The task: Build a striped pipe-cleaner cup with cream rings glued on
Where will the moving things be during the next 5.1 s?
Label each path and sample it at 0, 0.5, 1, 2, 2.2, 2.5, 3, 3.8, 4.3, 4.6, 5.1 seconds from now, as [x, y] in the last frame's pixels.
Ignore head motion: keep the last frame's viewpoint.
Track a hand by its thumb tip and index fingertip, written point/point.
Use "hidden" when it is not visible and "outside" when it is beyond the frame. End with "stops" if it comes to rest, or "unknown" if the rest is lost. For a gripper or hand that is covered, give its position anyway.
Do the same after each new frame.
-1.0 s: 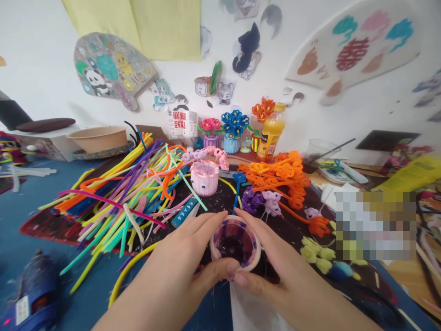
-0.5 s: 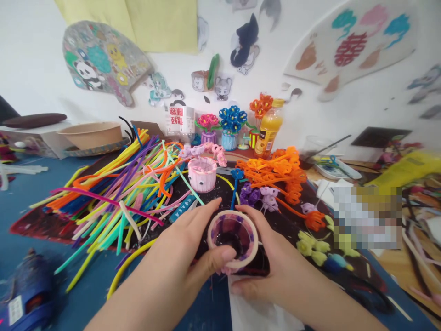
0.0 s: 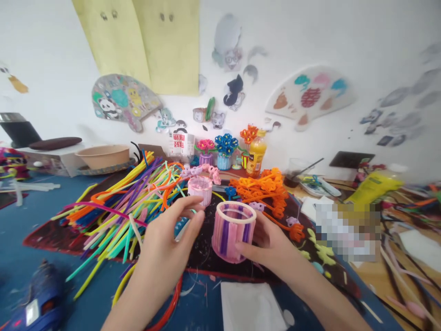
pink and purple striped pipe-cleaner cup: [233, 234] [229, 240] [232, 242] [232, 240] [230, 241] [229, 244] [240, 241] [236, 251] [235, 250] stops
cream pipe-cleaner ring: [236, 212] [231, 217] [231, 219] [232, 214] [229, 214] [229, 219] [240, 211] [222, 222] [222, 222] [221, 220] [232, 222]
left hand: [202, 214]/[202, 203] [225, 234]/[220, 210] [233, 237]/[218, 204] [230, 230]/[213, 199] [232, 231]/[215, 200] [231, 234]/[212, 200] [219, 225]/[215, 202] [226, 235]/[223, 235] [225, 234]/[226, 237] [220, 227]/[222, 228] [226, 236]/[236, 239]
right hand: [233, 248]/[234, 214] [232, 251]/[229, 215] [230, 247]/[229, 218] [233, 250]/[228, 214] [232, 252]/[223, 219] [219, 269]/[218, 227] [232, 263]/[231, 215] [233, 268]/[226, 227] [233, 265]/[226, 223] [233, 261]/[227, 220] [235, 258]/[228, 219]

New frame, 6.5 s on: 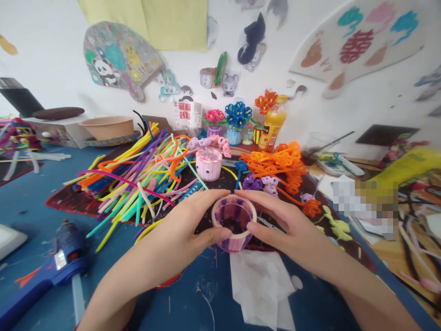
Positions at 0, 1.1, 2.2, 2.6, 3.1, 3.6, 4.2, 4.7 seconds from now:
pink and purple striped pipe-cleaner cup: [234, 223] [236, 224] [235, 225] [236, 224] [246, 203] [251, 197] [254, 203] [270, 221]
cream pipe-cleaner ring: [234, 217] [236, 218] [236, 218] [236, 218] [249, 185] [253, 170] [274, 177] [293, 204]
left hand: [229, 228]/[238, 195] [231, 230]/[240, 199] [233, 226]/[240, 200] [230, 218]/[231, 193] [216, 193]/[214, 180] [259, 221]/[248, 181] [256, 228]/[244, 184] [261, 247]/[274, 194]
right hand: [244, 225]/[236, 195] [250, 245]/[239, 194] [247, 222]/[236, 197] [239, 256]/[233, 199] [243, 219]/[251, 183] [271, 201]/[283, 167] [306, 205]/[294, 194] [340, 191]/[303, 164]

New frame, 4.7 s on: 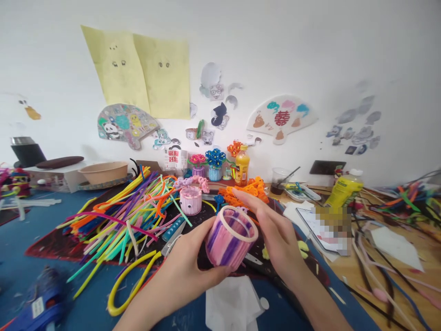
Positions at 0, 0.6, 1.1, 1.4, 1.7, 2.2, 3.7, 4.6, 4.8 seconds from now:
cream pipe-cleaner ring: [238, 223] [234, 229] [231, 231] [237, 232] [239, 233] [237, 235] [239, 227] [239, 234] [244, 232]
left hand: [226, 264]/[230, 218] [222, 268]/[229, 226] [222, 267]/[228, 231] [217, 264]/[226, 222] [216, 260]/[223, 220] [213, 259]/[220, 218] [214, 262]/[222, 217] [220, 267]/[227, 224] [222, 267]/[227, 222]
right hand: [255, 211]/[237, 196] [233, 231]/[217, 214] [230, 237]/[213, 216] [223, 241]/[215, 218] [227, 239]/[216, 220] [227, 242]/[216, 220] [233, 234]/[222, 213] [230, 239]/[216, 222] [251, 223]/[237, 198]

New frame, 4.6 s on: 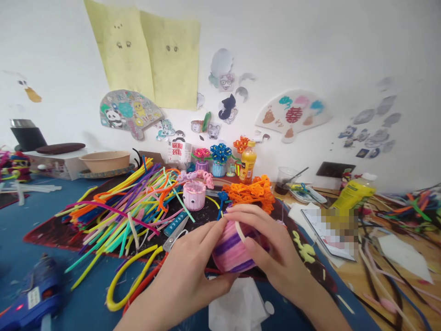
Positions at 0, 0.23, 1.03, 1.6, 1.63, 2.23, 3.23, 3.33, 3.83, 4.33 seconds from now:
pink and purple striped pipe-cleaner cup: [236, 246] [240, 242] [243, 245] [233, 244] [231, 243] [214, 239] stops
cream pipe-cleaner ring: [251, 236] [257, 235] [265, 253] [290, 240] [288, 240] [282, 248] [268, 252] [275, 244] [227, 231] [224, 215]
left hand: [225, 267]/[234, 223] [227, 268]/[235, 221] [228, 269]/[237, 222] [222, 265]/[232, 223] [220, 264]/[229, 223] [209, 253]/[201, 217] [209, 254]/[203, 222] [206, 246]/[202, 225] [196, 223]/[196, 234] [200, 238]/[207, 231]
right hand: [241, 241]/[225, 221] [266, 225]/[249, 196] [247, 275]/[239, 209] [267, 212]/[269, 221] [265, 213]/[268, 222] [248, 224]/[263, 239] [233, 219]/[245, 241] [239, 217]/[252, 235] [228, 217]/[234, 226] [227, 202]/[226, 217]

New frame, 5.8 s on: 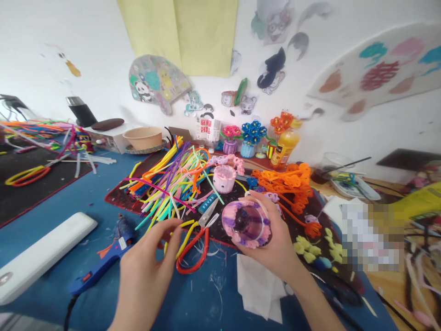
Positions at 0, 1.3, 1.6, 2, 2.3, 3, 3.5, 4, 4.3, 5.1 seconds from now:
pink and purple striped pipe-cleaner cup: [247, 223] [230, 232] [217, 239] [217, 240] [216, 240] [215, 245] [214, 248] [248, 232] [242, 234] [230, 241]
cream pipe-cleaner ring: hidden [242, 210] [231, 219] [231, 222] [230, 222] [228, 225] [226, 232] [261, 207] [246, 206] hidden
blue hot glue gun: [120, 245] hidden hidden hidden [144, 290] [146, 286] [139, 272] [134, 260] [139, 247] [141, 241]
right hand: [235, 238]/[248, 196] [225, 251]/[242, 203] [213, 261]/[227, 215] [215, 259]/[225, 218] [217, 258]/[223, 220] [219, 257]/[222, 225] [218, 256]/[215, 237] [237, 262]/[266, 202] [246, 268]/[257, 197] [241, 258]/[240, 198]

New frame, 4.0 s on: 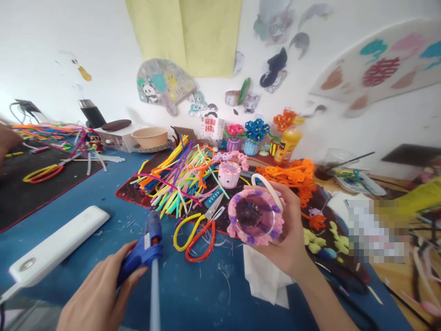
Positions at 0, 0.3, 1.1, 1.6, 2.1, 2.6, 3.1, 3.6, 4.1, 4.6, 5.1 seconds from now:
pink and purple striped pipe-cleaner cup: [255, 217] [250, 218] [238, 225] [238, 225] [239, 226] [246, 217] [258, 195] [266, 192] [267, 194] [263, 197] [266, 199]
cream pipe-cleaner ring: [267, 192] [254, 191] hidden hidden hidden hidden hidden hidden hidden hidden hidden
blue hot glue gun: [146, 248] [150, 237] [151, 231] stops
left hand: [144, 272]/[135, 247] [146, 252]/[137, 231] [209, 246]/[231, 226] [213, 246]/[231, 224] [211, 247]/[232, 222] [222, 230]/[244, 205] [261, 183]/[249, 169] [268, 176]/[253, 166] [266, 179]/[252, 169] [261, 179]/[254, 174] [260, 178]/[256, 175]
right hand: [246, 242]/[272, 188] [255, 244]/[263, 184] [249, 237]/[246, 188] [248, 234]/[244, 189] [253, 232]/[243, 189] [257, 214]/[248, 185] [268, 194]/[260, 179] [274, 189]/[269, 175] [274, 193]/[266, 176] [269, 198]/[262, 178] [272, 195]/[264, 177]

